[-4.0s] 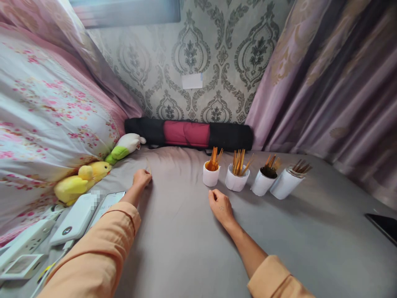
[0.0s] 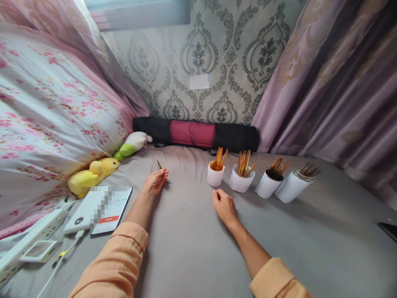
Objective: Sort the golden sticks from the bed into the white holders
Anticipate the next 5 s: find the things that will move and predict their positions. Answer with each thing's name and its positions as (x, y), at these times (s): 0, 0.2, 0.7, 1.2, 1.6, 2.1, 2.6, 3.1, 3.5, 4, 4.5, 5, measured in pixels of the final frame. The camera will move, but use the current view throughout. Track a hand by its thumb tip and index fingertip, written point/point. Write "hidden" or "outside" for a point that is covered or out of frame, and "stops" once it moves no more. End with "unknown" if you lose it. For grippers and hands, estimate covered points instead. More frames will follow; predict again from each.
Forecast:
thin golden stick: (160, 166) (164, 169) (173, 172) (184, 177) (191, 182) (196, 183) (204, 181) (212, 186) stops
left hand: (165, 172)/(166, 170) (169, 174)/(170, 171) (180, 182)/(180, 178) (193, 191)/(194, 187) (200, 198)/(201, 194) (202, 204)/(205, 199) (204, 208)/(210, 203) (205, 212)/(212, 205) (204, 212)/(212, 206) (205, 212)/(211, 207) (208, 212)/(211, 207) (209, 212)/(210, 207)
right hand: (215, 191)/(213, 199) (215, 192)/(213, 199) (215, 192)/(214, 199) (215, 190)/(213, 198) (215, 190)/(212, 196) (213, 192)/(210, 193) stops

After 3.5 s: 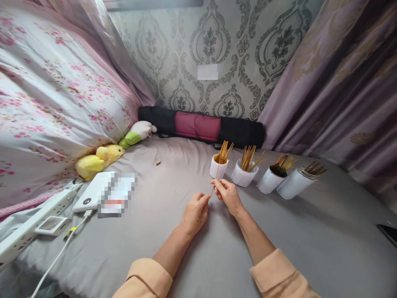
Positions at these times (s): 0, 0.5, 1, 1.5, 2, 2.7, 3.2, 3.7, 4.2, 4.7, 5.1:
right hand: (217, 180)/(211, 183) (214, 182)/(212, 185) (214, 182)/(212, 185) (214, 182)/(211, 185) (215, 182)/(212, 184) (216, 183)/(213, 185) (220, 179)/(217, 181) (229, 166)/(226, 169) (235, 160)/(232, 163) (237, 159)/(235, 162) (236, 159)/(235, 162)

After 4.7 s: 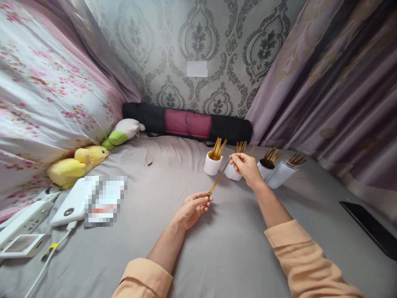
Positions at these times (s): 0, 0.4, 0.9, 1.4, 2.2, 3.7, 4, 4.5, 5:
thin golden stick: (220, 177) (220, 176) (220, 175) (230, 158) (236, 139) (219, 151) stops
left hand: (209, 199)/(210, 194) (208, 197)/(210, 193) (207, 195)/(209, 193) (200, 191)/(204, 190) stops
right hand: (233, 155)/(230, 157) (232, 155)/(231, 158) (233, 152)/(233, 156) (248, 134)/(248, 140) (255, 119)/(252, 123) (223, 137)/(221, 141) (221, 139)/(219, 142) (222, 139)/(219, 142) (224, 138)/(221, 140)

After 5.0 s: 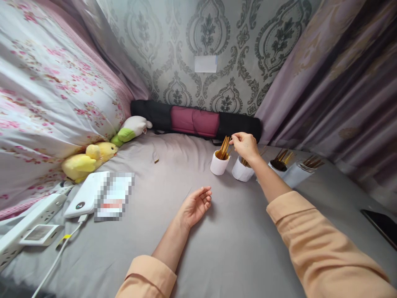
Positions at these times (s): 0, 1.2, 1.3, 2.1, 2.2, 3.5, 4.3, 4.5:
left hand: (205, 189)/(209, 188) (205, 189)/(209, 188) (205, 189)/(209, 188) (205, 190)/(209, 188) (205, 189)/(209, 188) (195, 179)/(196, 178) (164, 161)/(164, 161) (160, 160)/(159, 159)
right hand: (233, 136)/(230, 138) (241, 143)/(236, 145) (240, 145)/(236, 147) (229, 168)/(225, 170) (226, 170)/(222, 173) (217, 181)/(214, 187) stops

